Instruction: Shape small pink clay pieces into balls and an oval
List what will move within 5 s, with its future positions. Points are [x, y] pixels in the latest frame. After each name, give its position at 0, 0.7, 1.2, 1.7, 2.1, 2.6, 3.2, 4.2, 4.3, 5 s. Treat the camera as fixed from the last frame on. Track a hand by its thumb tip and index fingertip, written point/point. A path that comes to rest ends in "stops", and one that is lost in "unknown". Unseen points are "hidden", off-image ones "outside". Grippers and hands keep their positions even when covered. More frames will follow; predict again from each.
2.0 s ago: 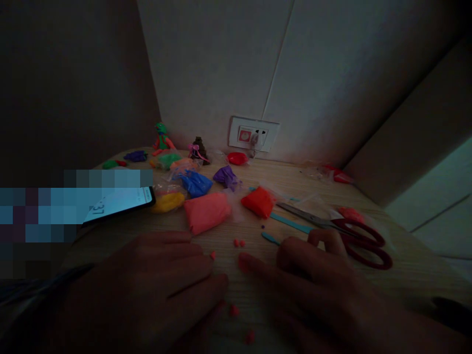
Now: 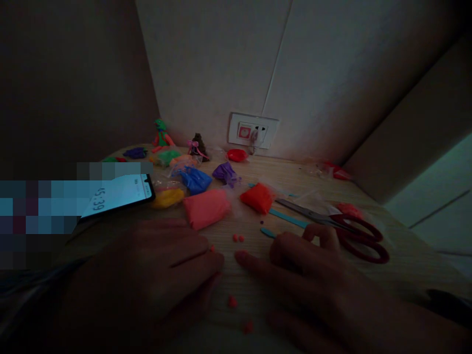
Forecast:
left hand: [211, 256]/[204, 288] [211, 263]/[207, 287] [223, 264]/[212, 282] [217, 267]/[204, 288] [221, 270]/[205, 291] [219, 262]/[206, 284] [217, 265]/[205, 287] [238, 292]/[246, 264] [239, 292]/[250, 262] [237, 306]/[247, 268]
right hand: [263, 292]/[234, 265] [265, 283]/[234, 264] [259, 287]/[234, 264] [262, 286]/[235, 266] [255, 290]/[233, 259] [260, 279]/[234, 260] [261, 282]/[230, 265] [287, 257]/[243, 247] stops

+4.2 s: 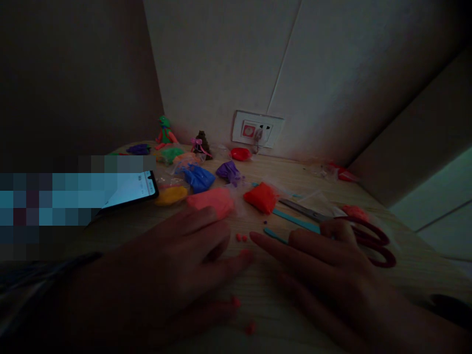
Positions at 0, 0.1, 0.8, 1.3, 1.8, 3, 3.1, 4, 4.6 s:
left hand: [243, 293]/[249, 264] [243, 293]/[252, 261] [238, 306]/[249, 268] [237, 285]/[253, 268] [236, 290]/[248, 261] [248, 309]/[257, 265] [243, 312]/[254, 263] [223, 289]/[242, 247] [196, 248]/[236, 246]
right hand: [291, 258]/[246, 246] [291, 259]/[246, 245] [292, 260]/[247, 244] [289, 248]/[248, 241] [285, 248]/[245, 244] [291, 249]/[247, 240] [292, 251]/[249, 240] [289, 251]/[245, 243] [271, 267]/[239, 254]

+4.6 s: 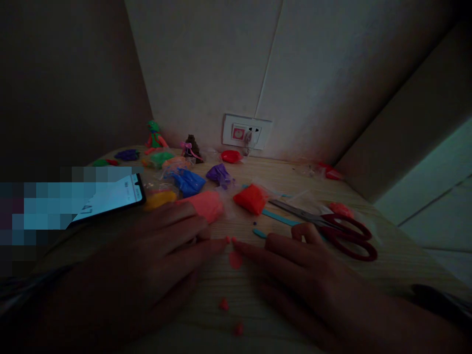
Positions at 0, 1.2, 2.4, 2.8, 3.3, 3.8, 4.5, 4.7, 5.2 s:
left hand: [186, 254]/[226, 249] [195, 253]/[224, 259] [190, 252]/[218, 264] [198, 249]/[218, 267] [197, 250]/[221, 255] [190, 251]/[225, 257] [190, 247]/[223, 257] [193, 246]/[220, 256] [196, 250]/[220, 257]
right hand: [260, 268]/[230, 257] [252, 277]/[227, 269] [258, 283]/[230, 265] [259, 268]/[229, 259] [258, 269]/[225, 258] [256, 276]/[227, 265] [258, 271]/[228, 267] [259, 272]/[228, 256] [259, 273]/[231, 270]

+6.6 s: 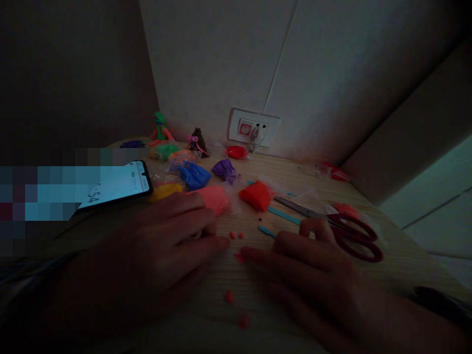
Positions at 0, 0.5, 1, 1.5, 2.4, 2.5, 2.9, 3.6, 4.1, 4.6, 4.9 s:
small pink clay piece: [240, 257] [239, 257] [240, 257] [238, 263] [238, 267] [237, 272] [241, 260] [238, 269] [244, 262] stops
left hand: [202, 243]/[227, 248] [201, 240]/[228, 248] [200, 243]/[227, 250] [205, 244]/[225, 249] [212, 260]/[221, 268] [212, 262]/[220, 268] [211, 261]/[222, 266] [210, 259]/[221, 264] [210, 261]/[232, 264] [219, 268]/[238, 269] [216, 262]/[234, 269]
right hand: [269, 266]/[246, 277] [249, 276]/[236, 260] [274, 271]/[250, 284] [269, 280]/[246, 284] [263, 276]/[250, 293] [264, 286]/[243, 289] [273, 260]/[247, 277] [270, 284]/[249, 292] [277, 262]/[257, 281] [283, 272]/[275, 299] [281, 275]/[276, 309]

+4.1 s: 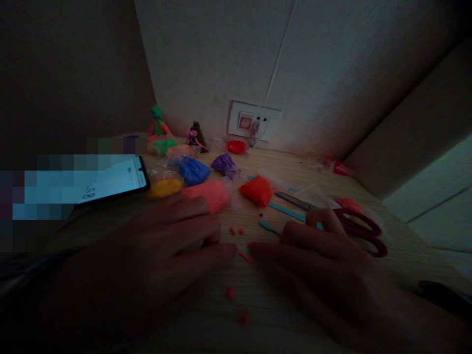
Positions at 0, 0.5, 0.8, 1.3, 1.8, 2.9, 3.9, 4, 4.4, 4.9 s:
left hand: [209, 257]/[232, 260] [219, 264]/[238, 265] [215, 259]/[234, 265] [225, 274]/[247, 269] [221, 271]/[239, 275] [215, 256]/[241, 266] [214, 259]/[244, 267] [217, 255]/[234, 268] [217, 264]/[222, 274] [204, 254]/[229, 266]
right hand: [278, 258]/[258, 277] [284, 268]/[276, 295] [282, 271]/[276, 304] [280, 268]/[274, 303] [288, 268]/[275, 303] [294, 274]/[267, 294] [286, 268]/[269, 293] [290, 266]/[269, 290] [265, 266]/[249, 284] [280, 262]/[270, 293]

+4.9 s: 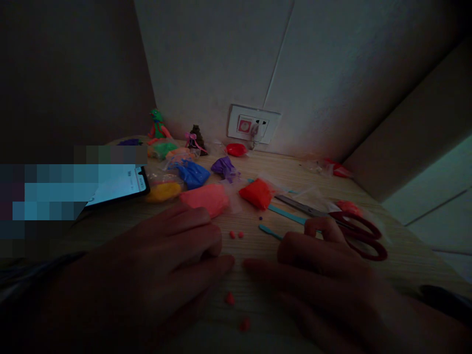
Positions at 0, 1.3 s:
left hand: [204, 258]/[230, 270] [215, 310]/[208, 317]
right hand: [280, 267]/[271, 298] [279, 286]/[272, 314]

